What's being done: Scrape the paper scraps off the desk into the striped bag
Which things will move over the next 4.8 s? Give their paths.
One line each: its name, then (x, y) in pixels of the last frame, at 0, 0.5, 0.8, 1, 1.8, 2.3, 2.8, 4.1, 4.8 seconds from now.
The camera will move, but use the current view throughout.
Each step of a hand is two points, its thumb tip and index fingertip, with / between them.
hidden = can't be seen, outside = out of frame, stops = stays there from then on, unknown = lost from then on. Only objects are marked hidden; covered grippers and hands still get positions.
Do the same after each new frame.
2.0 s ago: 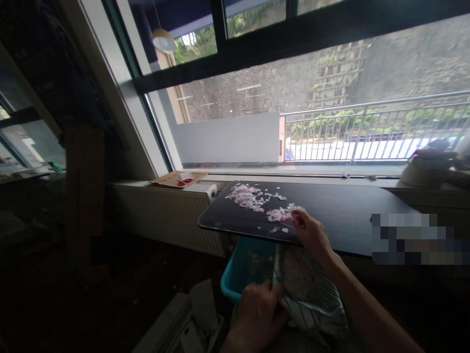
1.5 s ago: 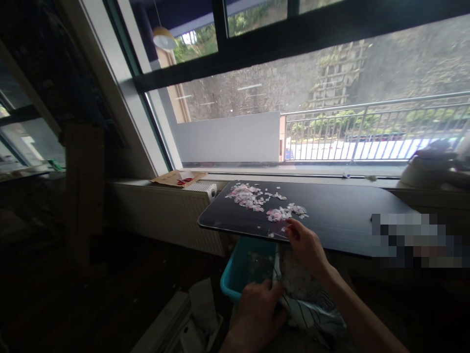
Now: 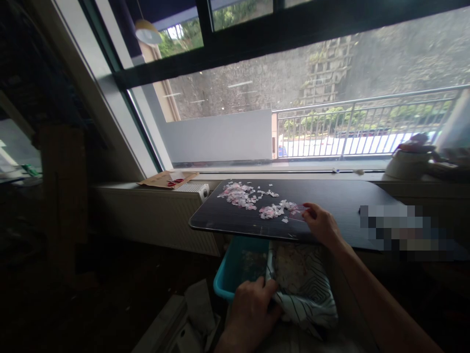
translucent pink protractor: (297, 211) (297, 226) (298, 219) (294, 214) (279, 224) (281, 208) (287, 206) (296, 216) (287, 212)
right hand: (303, 213)/(301, 206) (301, 225)/(297, 219) (303, 219)/(300, 213) (302, 214)/(299, 207) (287, 226)/(283, 221) (286, 210)/(282, 203) (292, 208)/(288, 201) (305, 217)/(301, 209) (293, 213)/(288, 206)

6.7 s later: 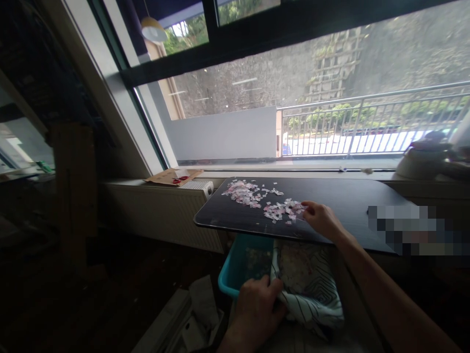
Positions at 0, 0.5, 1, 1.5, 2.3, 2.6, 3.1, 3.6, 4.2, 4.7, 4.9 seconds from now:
translucent pink protractor: (298, 209) (300, 212) (306, 215) (312, 224) (292, 217) (292, 216) (283, 225) (283, 226) (275, 227) (266, 227) (284, 225)
right hand: (305, 212)/(300, 204) (308, 215)/(303, 207) (314, 216)/(309, 207) (320, 223)/(313, 216) (300, 217)/(295, 209) (299, 217)/(294, 209) (291, 227)/(286, 218) (290, 228)/(285, 220) (285, 228)/(279, 220) (277, 228)/(270, 219) (289, 227)/(284, 218)

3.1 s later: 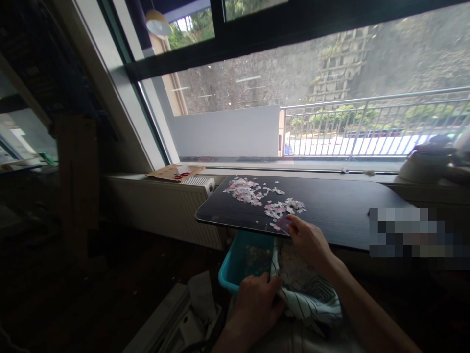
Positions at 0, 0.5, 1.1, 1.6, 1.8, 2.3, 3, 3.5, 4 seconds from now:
translucent pink protractor: (284, 224) (284, 225) (276, 226) (267, 225) (285, 224) (270, 224) (300, 213) (296, 215) (299, 223)
right hand: (292, 226)/(287, 217) (290, 227)/(285, 219) (285, 227)/(280, 219) (278, 226)/(271, 218) (290, 226)/(285, 217) (278, 226)/(272, 217) (306, 213)/(303, 206) (303, 215)/(298, 208) (308, 222)/(301, 216)

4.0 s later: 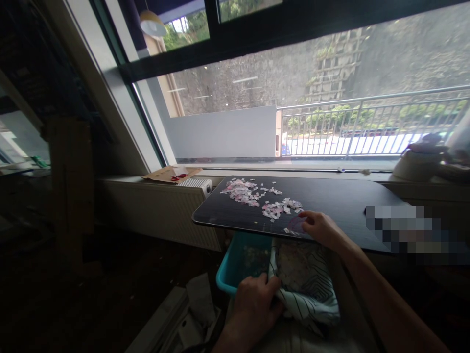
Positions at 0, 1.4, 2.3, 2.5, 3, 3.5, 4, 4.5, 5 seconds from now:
translucent pink protractor: (297, 223) (294, 218) (291, 222) (278, 230) (281, 224) (290, 224) (290, 208) (305, 205) (301, 215)
right hand: (305, 222)/(299, 216) (301, 221)/(296, 212) (297, 224)/(292, 215) (288, 230)/(281, 223) (290, 228)/(284, 219) (293, 227)/(289, 218) (296, 212)/(292, 202) (312, 207)/(306, 198) (310, 218)/(306, 206)

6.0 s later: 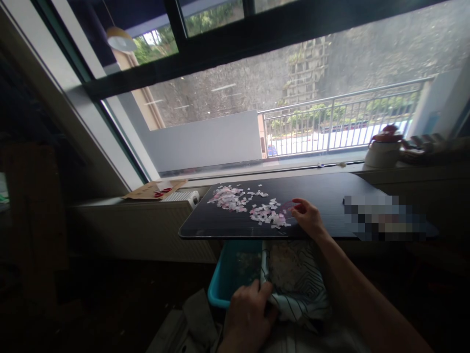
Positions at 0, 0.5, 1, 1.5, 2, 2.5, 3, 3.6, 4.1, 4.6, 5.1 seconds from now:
translucent pink protractor: (288, 208) (293, 206) (296, 206) (294, 206) (290, 212) (289, 213) (292, 216) (288, 222) (268, 237) (285, 221) (288, 220)
right hand: (293, 208)/(293, 201) (296, 207)/(297, 200) (299, 205)/(300, 198) (298, 207)/(298, 200) (296, 211)/(293, 205) (295, 212)/(292, 206) (297, 213)/(297, 206) (293, 226)/(293, 217) (280, 236)/(279, 226) (291, 222)/(291, 213) (292, 222)/(292, 213)

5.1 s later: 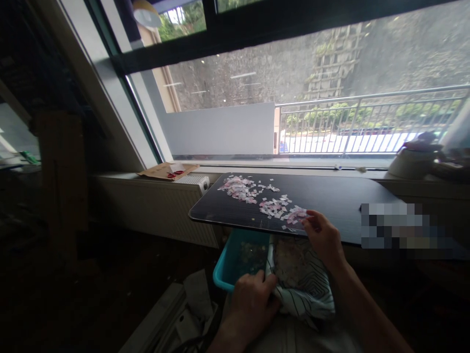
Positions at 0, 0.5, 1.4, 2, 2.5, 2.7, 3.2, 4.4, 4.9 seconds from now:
translucent pink protractor: (299, 218) (288, 227) (313, 218) (304, 217) (316, 219) (315, 221) (311, 222) (303, 225) (313, 224)
right hand: (304, 220)/(304, 212) (291, 229)/(292, 220) (317, 218)/(317, 210) (315, 219)/(314, 210) (322, 219)/(322, 211) (322, 221)/(322, 213) (316, 221)/(317, 213) (309, 224)/(309, 216) (319, 225)/(320, 217)

